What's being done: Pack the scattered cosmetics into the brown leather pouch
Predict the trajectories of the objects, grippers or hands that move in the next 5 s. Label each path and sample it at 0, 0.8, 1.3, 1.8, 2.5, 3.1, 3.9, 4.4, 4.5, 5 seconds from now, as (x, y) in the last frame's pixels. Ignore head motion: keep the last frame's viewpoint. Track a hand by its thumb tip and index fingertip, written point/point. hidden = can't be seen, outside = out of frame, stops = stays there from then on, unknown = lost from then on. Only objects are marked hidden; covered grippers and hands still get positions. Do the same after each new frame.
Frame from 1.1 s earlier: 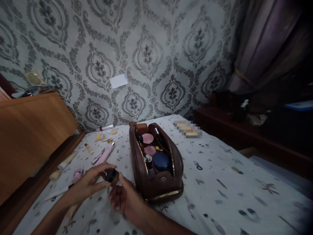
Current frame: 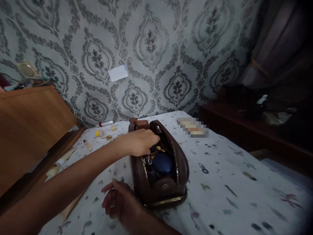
left hand: (148, 150)/(153, 146) (150, 156)/(149, 154) (147, 153)/(148, 152) (141, 135)/(148, 131) (108, 186)/(114, 175) (101, 186)/(99, 171) (107, 182)/(107, 167) stops
right hand: (115, 176)/(104, 191) (112, 178)/(102, 192) (111, 179)/(102, 192) (111, 181)/(102, 192) (105, 191)/(104, 179) (96, 196)/(95, 186) (97, 190)/(98, 195) (95, 190)/(96, 185) (94, 191)/(96, 186) (92, 191)/(98, 196)

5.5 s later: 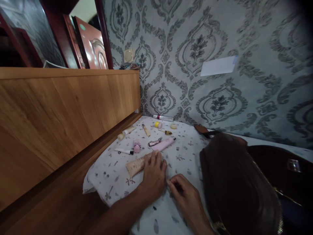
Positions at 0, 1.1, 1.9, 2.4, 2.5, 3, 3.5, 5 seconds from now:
small jar with yellow lid: (158, 125) (158, 125) (159, 126) (161, 136) (164, 144) (178, 172) (177, 172) (176, 170)
left hand: (166, 174)/(165, 161) (160, 150)/(159, 149) (160, 128)/(159, 124) (162, 139)/(161, 134) (166, 150)/(166, 142) (184, 181)/(184, 165) (179, 176)/(179, 165) (178, 166)/(177, 163)
right hand: (168, 179)/(170, 189) (171, 180)/(173, 189) (173, 181)/(174, 188) (179, 174)/(176, 173) (183, 172)/(179, 165) (190, 169)/(179, 171) (189, 169)/(178, 170) (190, 167)/(175, 173)

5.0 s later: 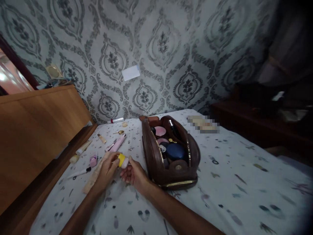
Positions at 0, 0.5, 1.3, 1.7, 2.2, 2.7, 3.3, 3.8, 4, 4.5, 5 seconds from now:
small jar with yellow lid: (123, 161) (134, 134) (166, 132) (165, 136) (165, 137) (165, 135) (165, 133) (163, 138) (163, 139) (163, 139) (160, 137)
left hand: (118, 158)/(121, 155) (131, 133)/(131, 128) (162, 135)/(167, 131) (161, 137)/(166, 132) (160, 139)/(166, 135) unknown

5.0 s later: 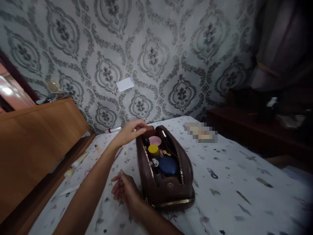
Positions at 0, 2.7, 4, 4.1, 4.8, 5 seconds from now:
small jar with cream lid: hidden (120, 132) (108, 173) (107, 174) (112, 174) (113, 174)
left hand: (147, 131)/(149, 131) (122, 133)/(121, 130) (106, 180)/(106, 168) (107, 182)/(106, 170) (109, 180)/(110, 170) (110, 181)/(110, 170)
right hand: (122, 165)/(112, 181) (121, 169)/(113, 183) (107, 171)/(108, 174) (107, 172)/(108, 174) (109, 177)/(114, 169) (110, 175)/(114, 171)

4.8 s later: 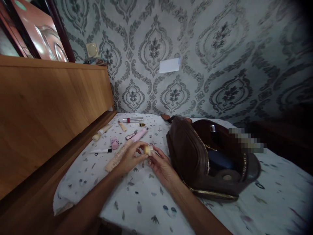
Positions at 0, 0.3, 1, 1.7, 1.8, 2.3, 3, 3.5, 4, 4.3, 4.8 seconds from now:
small jar with cream lid: (148, 150) (149, 151) (150, 149) (236, 119) (238, 123) hidden hidden hidden hidden hidden hidden
left hand: (148, 155)/(149, 146) (148, 156)/(148, 146) (147, 152)/(145, 144) (220, 122)/(220, 117) (221, 125)/(222, 121) (206, 134)/(205, 133) (203, 143)/(202, 138) unknown
right hand: (151, 151)/(152, 147) (152, 151)/(151, 148) (156, 151)/(153, 149) (161, 151)/(155, 152) (161, 151)/(155, 152) (162, 151)/(154, 153) (163, 150)/(155, 154) (161, 151)/(155, 153) stops

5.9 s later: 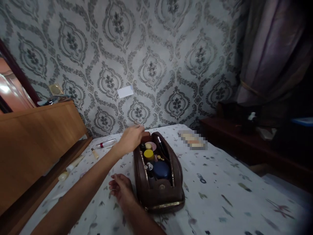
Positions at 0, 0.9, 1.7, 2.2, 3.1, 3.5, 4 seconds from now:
small jar with beige lid: (63, 176) (63, 176) (63, 176) hidden hidden (66, 174) (112, 176)
left hand: (141, 134)/(143, 135) (116, 185)/(117, 177) (113, 183)/(113, 180) (58, 176)/(64, 170) unknown
right hand: (114, 174)/(113, 178) (113, 185)/(109, 178) (102, 183)/(110, 185) (102, 183)/(107, 189) (104, 185)/(108, 192) (108, 187)/(109, 192) (113, 176)/(112, 176)

